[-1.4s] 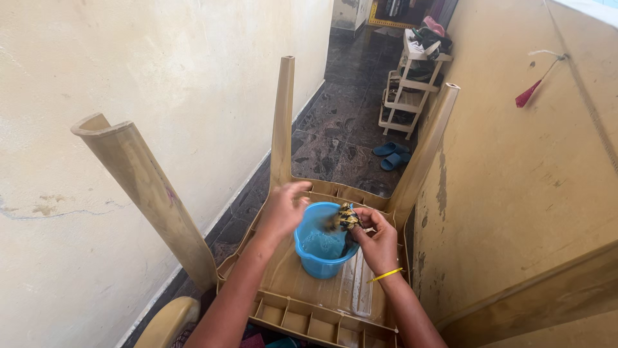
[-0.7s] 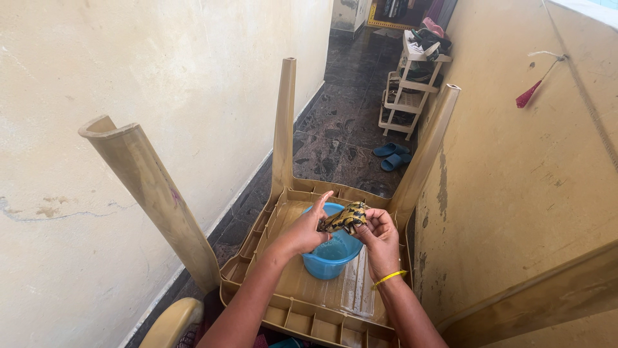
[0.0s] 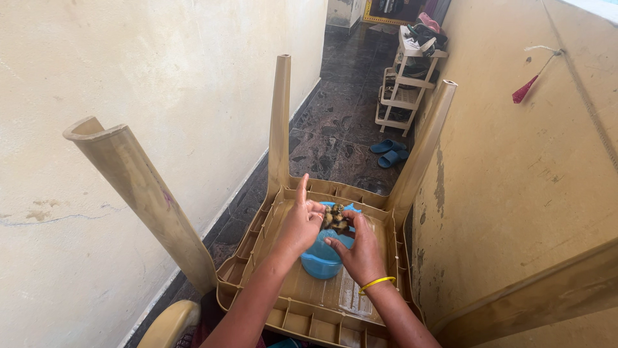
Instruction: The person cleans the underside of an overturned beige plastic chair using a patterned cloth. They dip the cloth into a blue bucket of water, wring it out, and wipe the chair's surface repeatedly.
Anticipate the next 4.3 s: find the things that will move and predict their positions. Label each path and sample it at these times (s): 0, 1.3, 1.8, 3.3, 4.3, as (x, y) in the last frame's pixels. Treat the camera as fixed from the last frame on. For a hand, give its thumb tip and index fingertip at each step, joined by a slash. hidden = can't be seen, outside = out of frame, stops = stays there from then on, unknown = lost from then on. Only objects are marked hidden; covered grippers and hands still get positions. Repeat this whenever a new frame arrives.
yellow and black patterned cloth: (336, 218) (335, 223) (335, 226) (342, 208) (285, 201)
left hand: (319, 213)/(302, 173) (338, 236)/(345, 211) (322, 197)/(335, 195) (340, 214)/(333, 212) (282, 205)/(282, 198)
right hand: (325, 240)/(343, 214) (347, 226)/(348, 218) (348, 226)/(351, 218) (352, 188)/(350, 203) (333, 240)/(334, 223)

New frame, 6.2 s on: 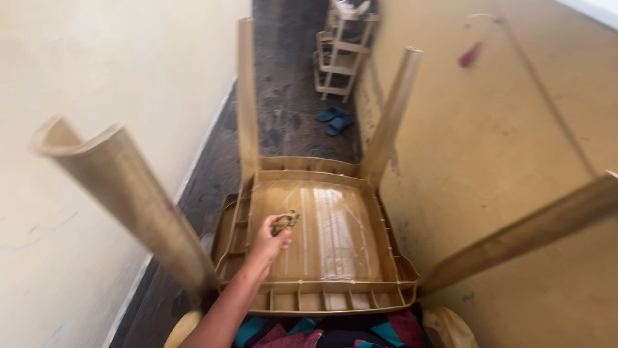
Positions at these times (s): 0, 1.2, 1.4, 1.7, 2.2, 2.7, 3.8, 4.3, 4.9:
yellow and black patterned cloth: (284, 223) (284, 224) (288, 222) (288, 222) (341, 194) (296, 133) (299, 166) (304, 156) (314, 174)
left hand: (289, 230)/(283, 218) (275, 219)/(273, 219) (275, 219)/(271, 215) (272, 218)/(269, 212) (274, 217)/(266, 203) (298, 240)/(294, 214) (303, 260)/(296, 225) (303, 260)/(298, 227) (298, 258)/(294, 225)
right hand: (552, 44)/(543, 28) (291, 231)/(293, 221) (300, 227)/(302, 216) (305, 235)/(308, 227) (349, 192)/(353, 190) (312, 124)/(317, 123) (303, 169)/(300, 169) (313, 145)/(308, 145) (308, 166)/(320, 173)

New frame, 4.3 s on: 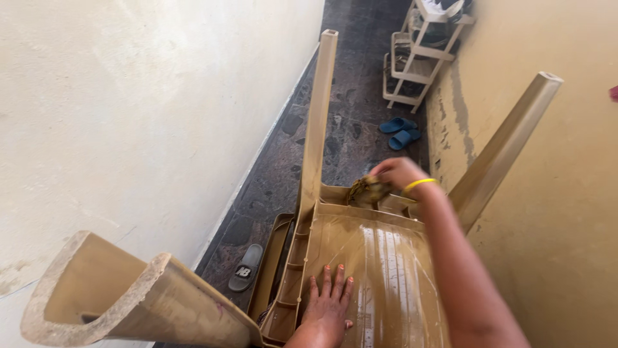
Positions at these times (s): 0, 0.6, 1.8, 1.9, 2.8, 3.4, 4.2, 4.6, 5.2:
yellow and black patterned cloth: (368, 190) (374, 210) (443, 220) (420, 234) (325, 284) outside (424, 235) (431, 277) (313, 325)
left hand: (352, 325)/(350, 279) (347, 323)/(345, 278) (346, 322)/(346, 276) (346, 322)/(347, 278) (297, 241)/(295, 230) (304, 243)/(298, 232) (311, 245)/(307, 233) (312, 247)/(310, 235) (314, 244)/(311, 233)
right hand: (381, 179)/(375, 178) (369, 200)/(381, 209) (461, 212)/(455, 210) (447, 222)/(444, 214) (322, 310)/(306, 321) (440, 336)/(439, 344) (420, 257)/(419, 239) (421, 305)/(429, 310) (318, 338)/(319, 335)

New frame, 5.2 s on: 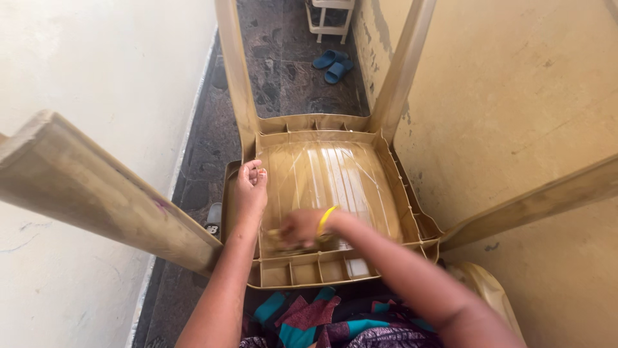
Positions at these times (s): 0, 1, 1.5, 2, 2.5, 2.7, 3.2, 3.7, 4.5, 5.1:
yellow and black patterned cloth: (280, 238) (269, 199) (360, 166) (343, 239) (278, 207) (269, 156) (279, 251) (248, 145) (263, 140) (255, 165)
left hand: (264, 172)/(260, 164) (255, 173)/(252, 163) (256, 174)/(251, 165) (255, 170)/(250, 162) (245, 169)/(242, 159) (244, 170)/(241, 161) (239, 168)/(239, 160) (235, 179)/(232, 169) (272, 144)/(262, 153) (248, 174)/(249, 168)
right hand: (286, 245)/(288, 245) (281, 250)/(263, 231) (357, 176)/(368, 165) (338, 243)/(328, 242) (270, 188)/(262, 184) (270, 150)/(266, 140) (289, 253)/(272, 255) (260, 156)/(249, 148) (334, 201)/(332, 176) (335, 201)/(332, 177)

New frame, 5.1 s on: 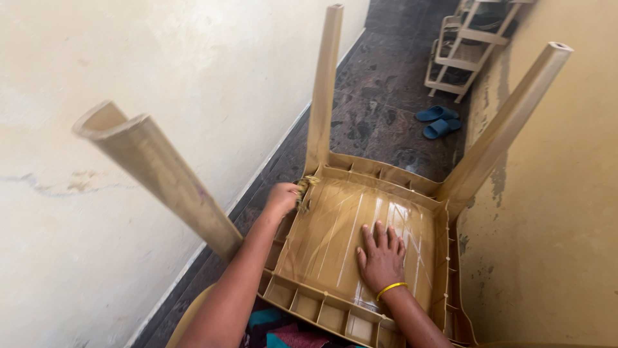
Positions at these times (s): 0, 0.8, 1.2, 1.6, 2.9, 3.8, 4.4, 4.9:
yellow and black patterned cloth: (305, 190) (287, 216) (289, 223) (284, 231) (308, 266) (401, 304) (401, 310) (318, 236)
left hand: (296, 196)/(299, 191) (282, 216)/(286, 214) (282, 234)/(282, 233) (276, 258)/(278, 256) (283, 234)/(300, 221) (307, 220)/(311, 203) (300, 208)/(300, 193) (297, 207)/(297, 191)
right hand: (360, 251)/(365, 227) (358, 255)/(364, 231) (360, 256)/(366, 232) (359, 256)/(367, 232) (371, 249)/(367, 235) (423, 304)/(424, 303) (399, 307)/(395, 298) (333, 249)/(326, 238)

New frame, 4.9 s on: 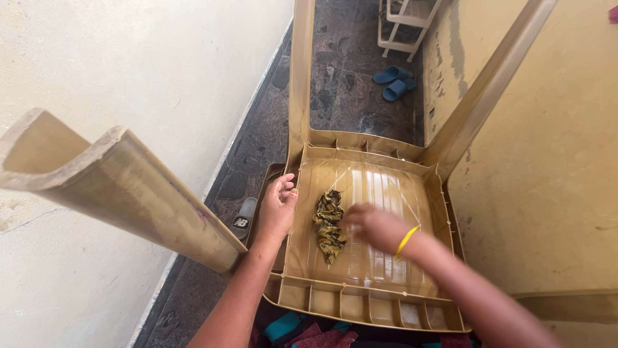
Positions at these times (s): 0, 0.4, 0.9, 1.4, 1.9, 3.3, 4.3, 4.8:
yellow and black patterned cloth: (329, 224) (317, 164) (410, 175) (419, 268) (386, 190) (385, 168) (453, 247) (436, 177)
left hand: (295, 194)/(292, 176) (295, 195)/(292, 179) (297, 195)/(296, 181) (302, 195)/(300, 181) (302, 197)/(301, 182) (305, 199)/(306, 183) (317, 210)/(320, 205) (320, 213)/(323, 208)
right hand: (348, 236)/(337, 225) (318, 186)/(321, 170) (419, 193)/(420, 195) (434, 259)/(418, 253) (368, 213)/(374, 199) (390, 207)/(385, 193) (464, 234)/(462, 231) (453, 182)/(451, 173)

